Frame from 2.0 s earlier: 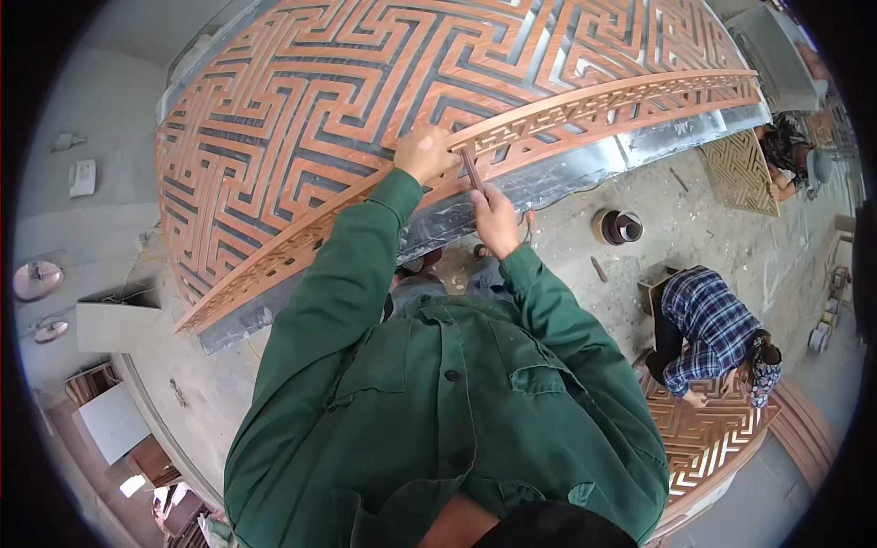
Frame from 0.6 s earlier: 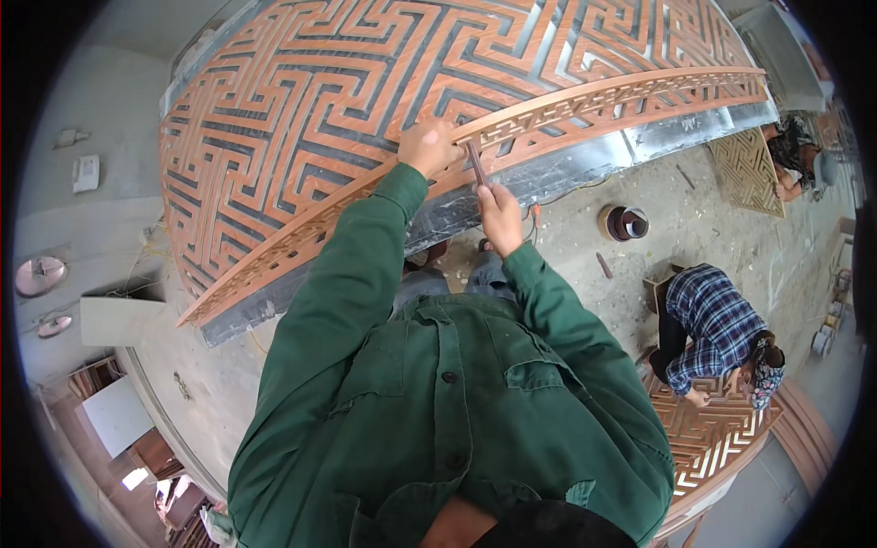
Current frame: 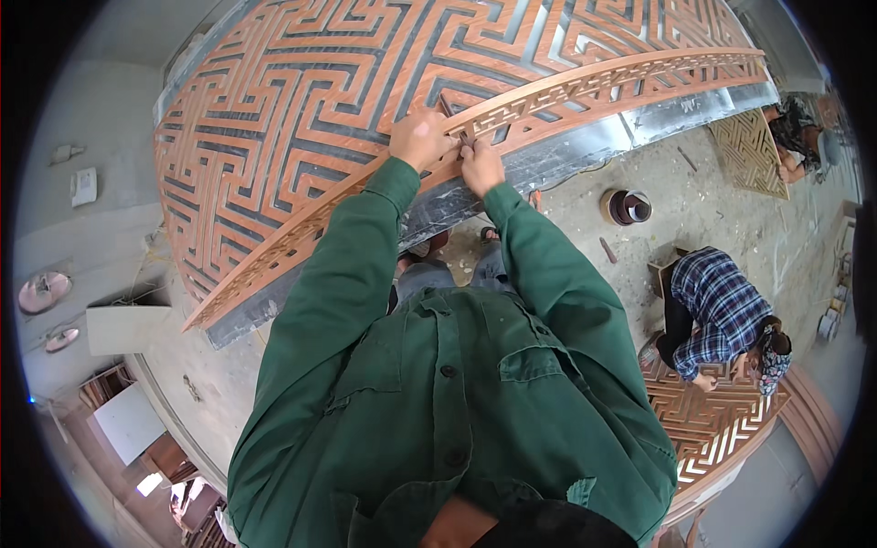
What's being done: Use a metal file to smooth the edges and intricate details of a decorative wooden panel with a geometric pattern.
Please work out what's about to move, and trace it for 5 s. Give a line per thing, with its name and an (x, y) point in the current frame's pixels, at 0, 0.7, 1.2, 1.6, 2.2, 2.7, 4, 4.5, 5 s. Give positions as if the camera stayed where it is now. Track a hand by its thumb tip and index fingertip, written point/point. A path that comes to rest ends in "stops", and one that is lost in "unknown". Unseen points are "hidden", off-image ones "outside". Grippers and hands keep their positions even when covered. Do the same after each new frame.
flat metal file: (459, 132) (468, 160) (459, 157) (459, 155) (453, 151) (453, 153) (462, 158) (456, 155) (463, 163)
long narrow wooden lattice panel: (460, 132) (453, 129) (447, 129) stops
left hand: (458, 141)/(441, 131) (446, 141)/(429, 130) (440, 144)/(429, 133) (440, 144)/(435, 128) (439, 147)/(435, 130) (447, 141)/(439, 123) (446, 144)/(432, 129) (448, 145)/(432, 135) (440, 145)/(434, 126)
right hand: (464, 144)/(469, 144) (479, 189)/(483, 190) (466, 181)/(473, 185) (472, 181)/(478, 185) (461, 172)/(465, 174) (462, 175)/(466, 173) (477, 185)/(483, 188) (464, 178)/(467, 174) (473, 188)/(478, 189)

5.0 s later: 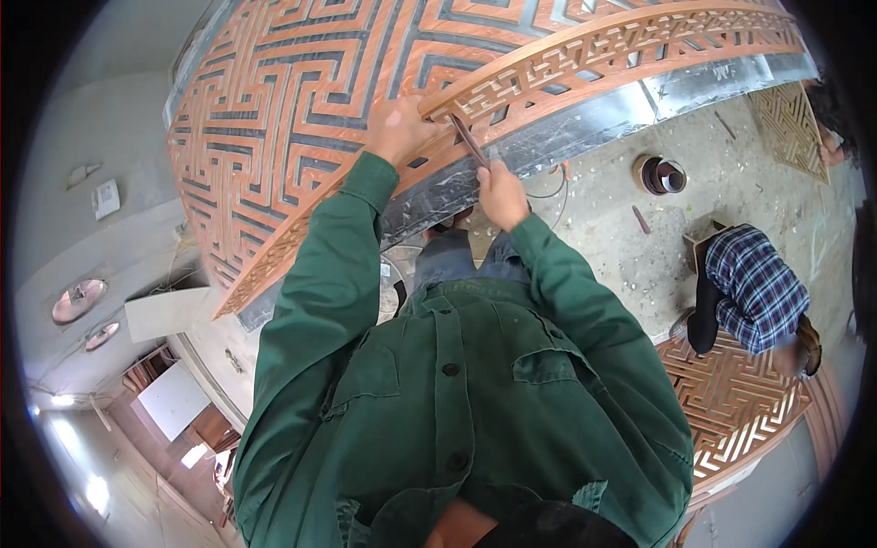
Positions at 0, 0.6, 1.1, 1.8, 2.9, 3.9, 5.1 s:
flat metal file: (469, 142) (467, 138) (464, 141) (461, 117) (476, 155) (459, 151) (450, 120)
left hand: (438, 128)/(431, 107) (449, 126)/(430, 116) (450, 130)/(435, 112) (452, 131)/(438, 112) (441, 137)/(430, 111) (436, 132)/(417, 123) (442, 131)/(424, 117)
right hand: (480, 170)/(487, 170) (472, 154)/(481, 157) (469, 165)/(476, 161) (466, 131)/(474, 129) (491, 184)/(484, 198) (468, 163)/(465, 183) (449, 129)/(454, 130)

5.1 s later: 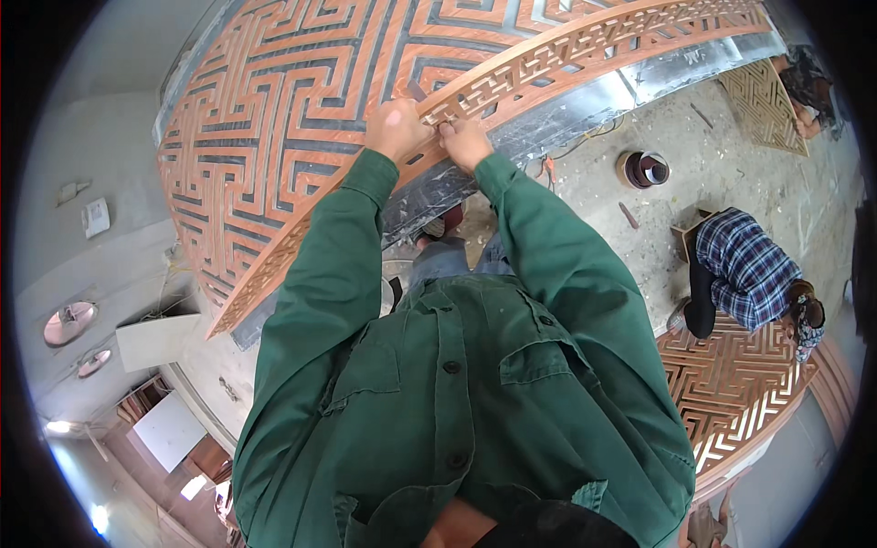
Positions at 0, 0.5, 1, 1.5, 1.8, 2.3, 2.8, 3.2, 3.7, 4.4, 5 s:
flat metal file: (438, 121) (448, 131) (449, 134) (442, 141) (442, 116) (450, 110) (459, 124) (471, 155) (453, 158) (432, 146) (429, 153)
long narrow wooden lattice panel: (437, 115) (433, 114) (438, 111) (428, 116) (440, 114) (435, 115) (440, 115) (436, 116) (414, 129) (406, 140) (410, 135)
left hand: (433, 128)/(415, 117) (427, 127)/(414, 114) (433, 125)/(417, 111) (423, 125)/(408, 113) (431, 126)/(418, 114) (428, 125)/(413, 116) (431, 126)/(414, 118) (425, 125)/(410, 119) (406, 149)/(399, 124) (403, 155)/(389, 145) (405, 148)/(391, 140)
right hand: (439, 128)/(443, 130) (448, 133)/(453, 144) (450, 142)/(455, 151) (446, 147)/(448, 154) (441, 118)/(444, 126) (448, 118)/(450, 138) (460, 129)/(464, 147) (487, 179)/(487, 199) (471, 174)/(476, 196) (431, 148)/(436, 169) (437, 150)/(444, 162)

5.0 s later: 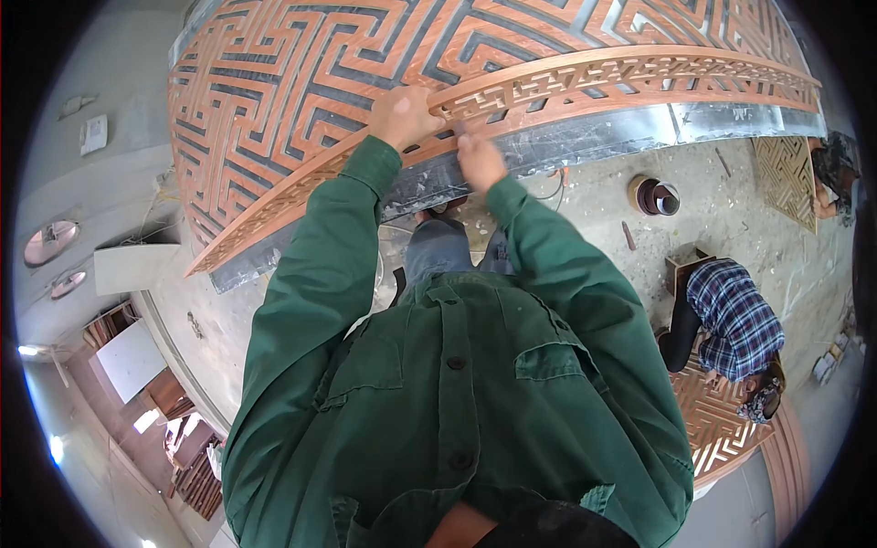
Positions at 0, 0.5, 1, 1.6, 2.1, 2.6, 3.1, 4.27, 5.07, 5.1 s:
flat metal file: (460, 132) (474, 137) (467, 141) (462, 132) (467, 127) (496, 135) (476, 147) (494, 129) stops
long narrow wooden lattice panel: (449, 110) (457, 109) (451, 104) (452, 105) (460, 110) (457, 103) (472, 100) (485, 94) stops
left hand: (441, 122)/(427, 109) (453, 118)/(443, 102) (441, 115)/(436, 105) (445, 116)/(440, 103) (446, 119)/(439, 108) (442, 114)/(437, 104) (461, 111)/(455, 90) (469, 105)/(463, 84) stops
right hand: (471, 130)/(472, 144) (474, 147)/(472, 161) (469, 155)/(467, 175) (463, 142)/(463, 156) (466, 137)/(462, 153) (495, 160)/(501, 142) (477, 174)/(473, 152) (517, 175)/(506, 139) (500, 148)/(508, 136) (498, 137)/(506, 125)

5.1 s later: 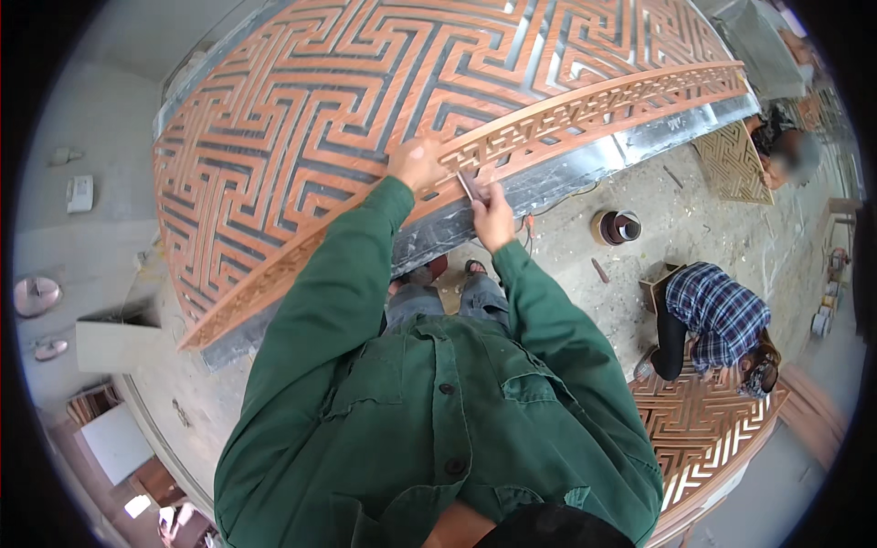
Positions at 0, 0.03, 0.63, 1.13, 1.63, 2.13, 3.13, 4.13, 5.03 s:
left hand: (446, 170)/(438, 155) (449, 170)/(441, 155) (447, 170)/(441, 157) (442, 170)/(437, 155) (442, 171)/(438, 158) (450, 170)/(439, 155) (446, 170)/(434, 157) (442, 171)/(433, 155) (430, 176)/(426, 158)
right hand: (478, 203)/(484, 192) (475, 194)/(481, 183) (469, 184)/(474, 174) (465, 183)/(472, 173) (466, 187)/(471, 181) (473, 194)/(475, 188) (472, 211)/(474, 204) (478, 222)/(484, 215) (485, 223)/(485, 204)

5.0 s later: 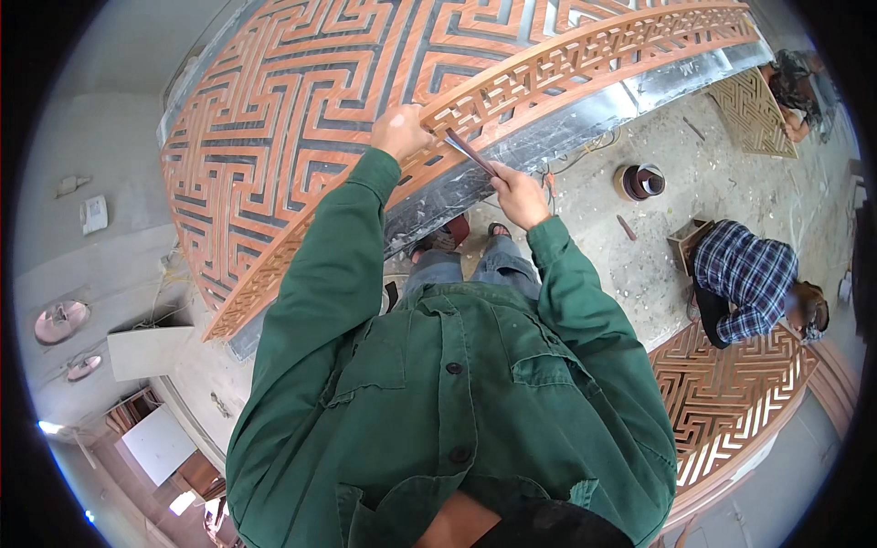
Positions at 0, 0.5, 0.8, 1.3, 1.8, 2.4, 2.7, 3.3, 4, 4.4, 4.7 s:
flat metal file: (473, 155) (473, 164) (461, 174) (463, 157) (460, 155) (460, 141) (462, 144) (451, 133) (465, 156) (457, 143) (452, 131)
right hand: (494, 182)/(492, 163) (486, 192)/(478, 177) (461, 209)/(470, 180) (471, 181)/(466, 157) (465, 175)/(460, 154) (460, 153)/(463, 138) (465, 160)/(470, 151) (456, 149)/(463, 144) (471, 174)/(477, 172) (458, 158)/(466, 155) (451, 145)/(459, 142)

